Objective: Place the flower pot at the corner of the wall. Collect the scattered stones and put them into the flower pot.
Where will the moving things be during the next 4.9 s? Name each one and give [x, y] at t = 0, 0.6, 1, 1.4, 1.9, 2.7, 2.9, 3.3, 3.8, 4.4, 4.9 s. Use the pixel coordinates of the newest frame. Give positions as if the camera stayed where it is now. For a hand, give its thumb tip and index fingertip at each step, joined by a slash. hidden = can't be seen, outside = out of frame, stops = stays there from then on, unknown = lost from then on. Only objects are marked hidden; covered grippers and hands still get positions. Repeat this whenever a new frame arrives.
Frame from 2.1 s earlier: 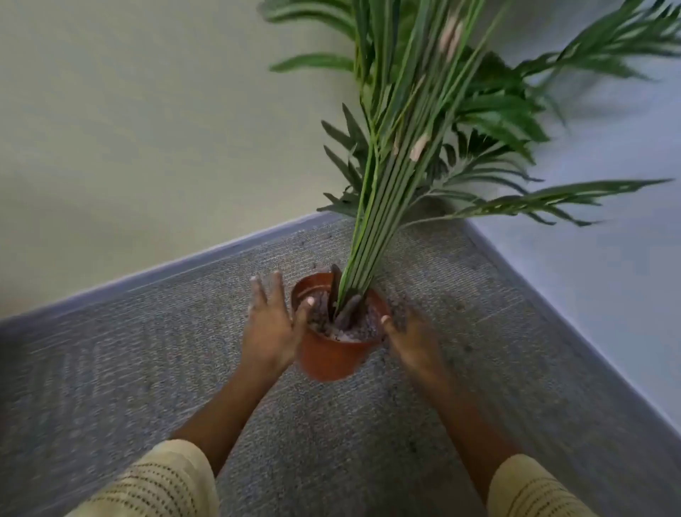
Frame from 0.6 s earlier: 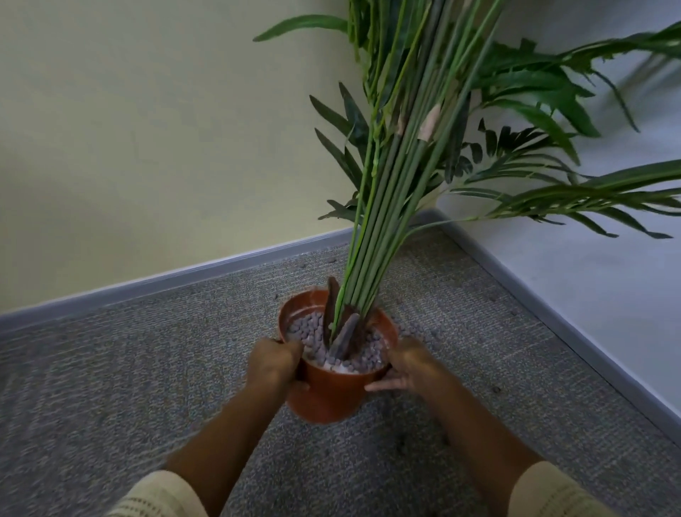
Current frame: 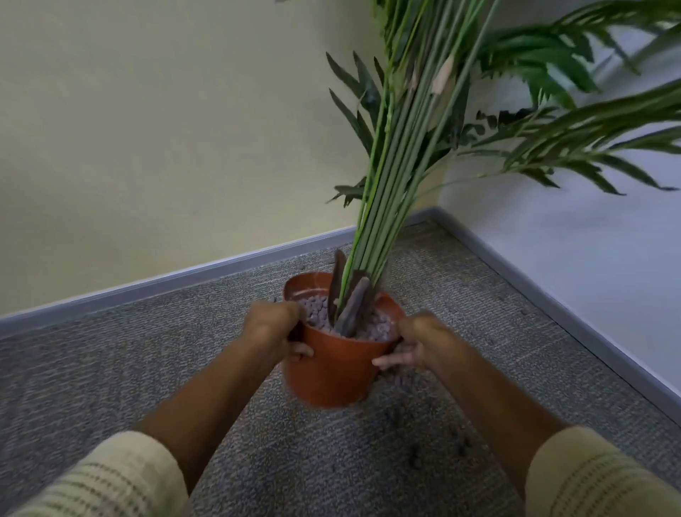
terracotta-colored pot with green palm plant: [340, 330] [383, 265] [390, 245] [397, 249] stops
left hand: [307, 313]/[297, 317] [353, 263]/[351, 266] [361, 251]/[358, 248] [370, 250]/[368, 251] [381, 258]/[368, 259] [374, 346]/[375, 307] [375, 382]/[372, 335] [385, 317]/[384, 275] [380, 288]/[379, 247] [363, 329]/[369, 300] [353, 363]/[365, 350]
right hand: [390, 337]/[390, 332] [424, 266]/[420, 267] [424, 241]/[424, 247] [425, 254]/[430, 258] [407, 259]/[423, 242] [411, 313]/[402, 262] [407, 372]/[396, 315] [406, 304]/[406, 261] [417, 299]/[412, 271] [384, 336]/[384, 322] [395, 349]/[389, 343]

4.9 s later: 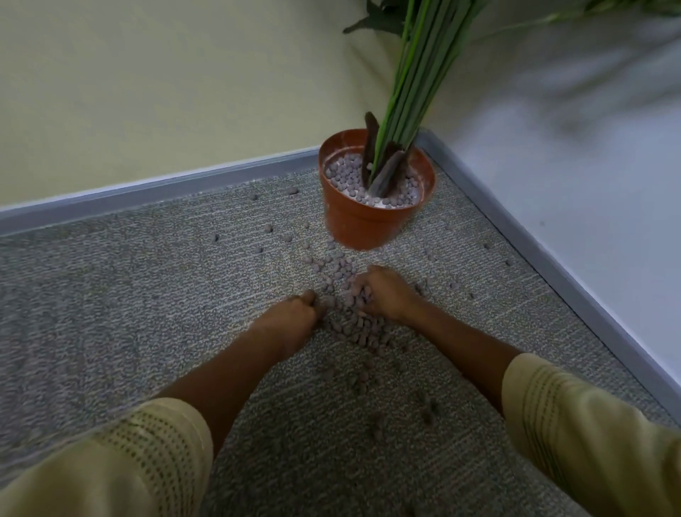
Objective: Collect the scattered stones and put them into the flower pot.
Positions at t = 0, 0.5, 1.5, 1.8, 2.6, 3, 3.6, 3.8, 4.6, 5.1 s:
handful of small gray stones: [362, 295] [374, 306] [412, 188] hidden hidden hidden hidden hidden hidden hidden
handful of small gray stones: hidden hidden hidden hidden hidden [398, 292] [421, 260] [432, 209] hidden hidden
left hand: [312, 321]/[328, 304] [312, 325]/[328, 317] [329, 295]/[333, 291] [340, 225]/[344, 220] [342, 252]/[349, 256] [330, 325]/[353, 301] [330, 328]/[341, 316] [328, 327]/[337, 325] [367, 223]/[366, 222] [354, 192]/[359, 173]
right hand: [364, 304]/[357, 297] [369, 313]/[367, 306] [404, 165]/[399, 167] [413, 186]/[407, 183] [401, 303]/[389, 276] [403, 297]/[398, 292] [412, 245]/[399, 252] [429, 183]/[417, 196] [436, 211]/[429, 208] [401, 275]/[394, 255]

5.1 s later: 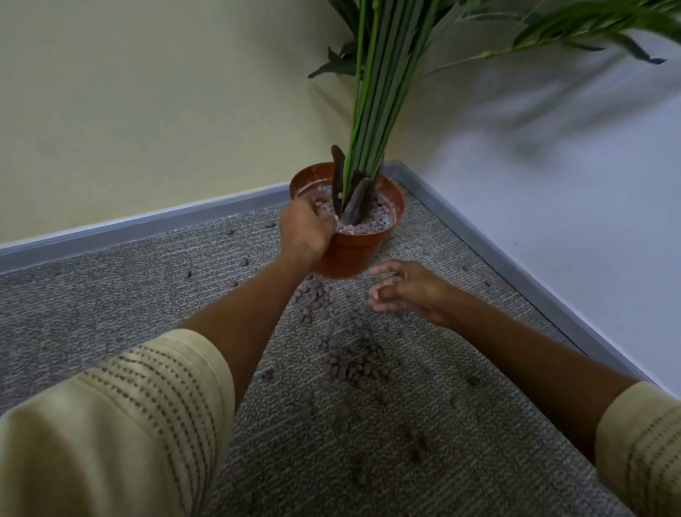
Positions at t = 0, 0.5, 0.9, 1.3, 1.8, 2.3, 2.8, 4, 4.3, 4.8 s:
handful of small gray stones: hidden hidden [368, 328] [381, 304] [381, 224] hidden hidden hidden hidden hidden
handful of small gray stones: hidden hidden hidden hidden hidden hidden hidden [330, 359] [310, 277] [316, 217]
left hand: [324, 219]/[328, 201] [323, 359]/[336, 338] [313, 383]/[335, 349] [312, 379]/[334, 343] [314, 344]/[319, 341] [326, 207]/[326, 201] [310, 241]/[316, 240] [342, 357]/[344, 354] [325, 261]/[325, 262] [317, 200]/[326, 202]
right hand: [377, 300]/[370, 281] [375, 332]/[361, 326] [374, 334]/[360, 335] [371, 320]/[370, 309] [371, 231]/[373, 218] [391, 247]/[387, 236] [389, 354]/[376, 335] [381, 372]/[369, 361] stops

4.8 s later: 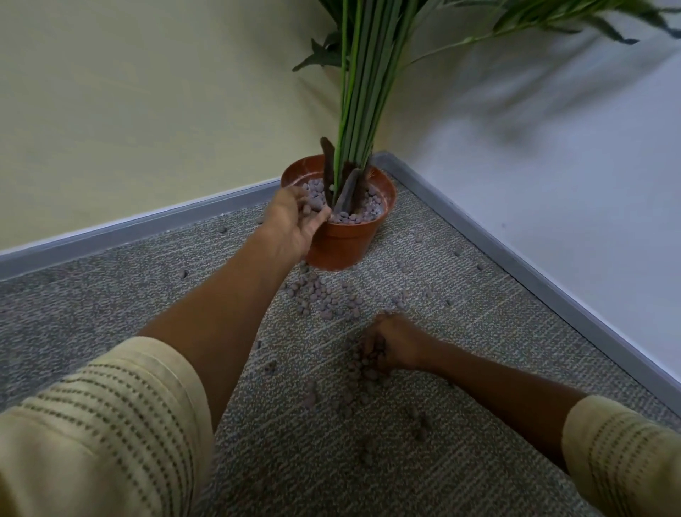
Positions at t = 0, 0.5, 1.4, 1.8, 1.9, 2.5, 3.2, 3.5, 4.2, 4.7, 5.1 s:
handful of small gray stones: [377, 350] [387, 308] [382, 205] hidden hidden hidden hidden hidden hidden hidden hidden
handful of small gray stones: hidden hidden [366, 379] [358, 385] [353, 382] [311, 331] [319, 211] [317, 202] hidden hidden hidden
handful of small gray stones: hidden hidden hidden hidden hidden [370, 359] [378, 360] [382, 349] [365, 204] hidden hidden
left hand: [310, 193]/[318, 194] [292, 251]/[307, 242] [356, 391]/[368, 372] [351, 388]/[365, 373] [347, 384]/[356, 375] [315, 325]/[326, 321] [312, 184]/[330, 194] [316, 179]/[333, 188] [317, 406]/[317, 382] [317, 386]/[326, 378] [312, 289]/[315, 287]
right hand: [378, 361]/[369, 349] [373, 310]/[369, 301] [380, 185]/[374, 191] [391, 266]/[383, 264] [387, 309]/[382, 305] [374, 383]/[362, 363] [380, 366]/[371, 362] [381, 367]/[375, 357] [355, 216]/[355, 202] [354, 324]/[352, 326] [354, 339]/[354, 336]

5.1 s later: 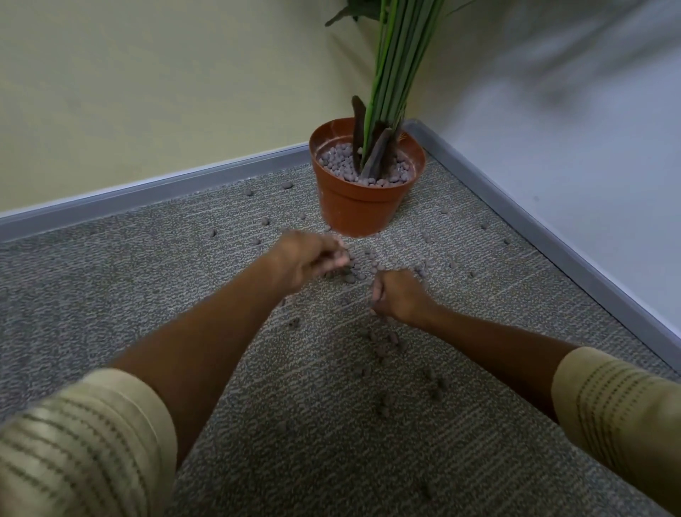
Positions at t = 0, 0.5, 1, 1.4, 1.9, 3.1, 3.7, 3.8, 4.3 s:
left hand: [339, 250]/[341, 248] [347, 174]/[364, 160] [304, 253]/[300, 260] [300, 326]/[291, 303] [300, 316]/[302, 310] [339, 184]/[345, 186] [369, 357]/[377, 326] [371, 352]/[377, 331] [353, 330]/[353, 327]
right hand: [375, 303]/[376, 300] [379, 302]/[372, 300] [393, 181]/[387, 175] [401, 180]/[392, 176] [405, 353]/[393, 341] [400, 184]/[394, 172] [418, 303]/[407, 296] [425, 325]/[413, 318] [386, 348]/[380, 345]

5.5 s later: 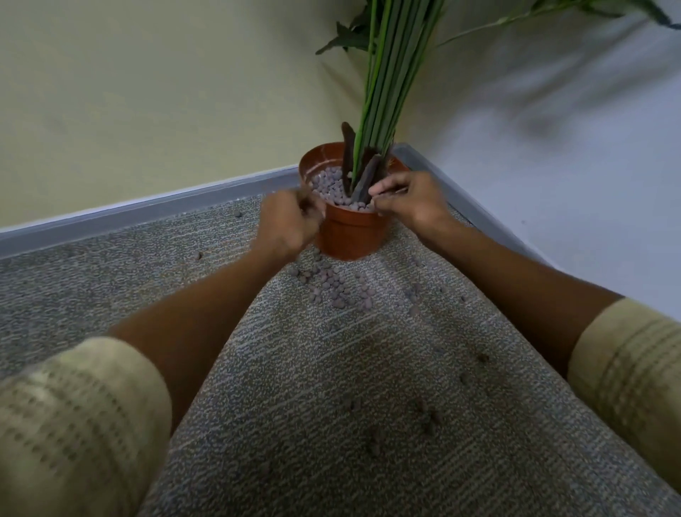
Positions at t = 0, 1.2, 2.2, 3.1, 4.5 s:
left hand: [314, 217]/[323, 219] [330, 408]/[347, 401] [379, 465]/[390, 444] [377, 269]/[386, 274] [436, 425]/[441, 408]
right hand: [373, 205]/[371, 195] [364, 282]/[356, 281] [419, 460]/[417, 458] [426, 409]/[414, 400] [451, 293]/[451, 290]

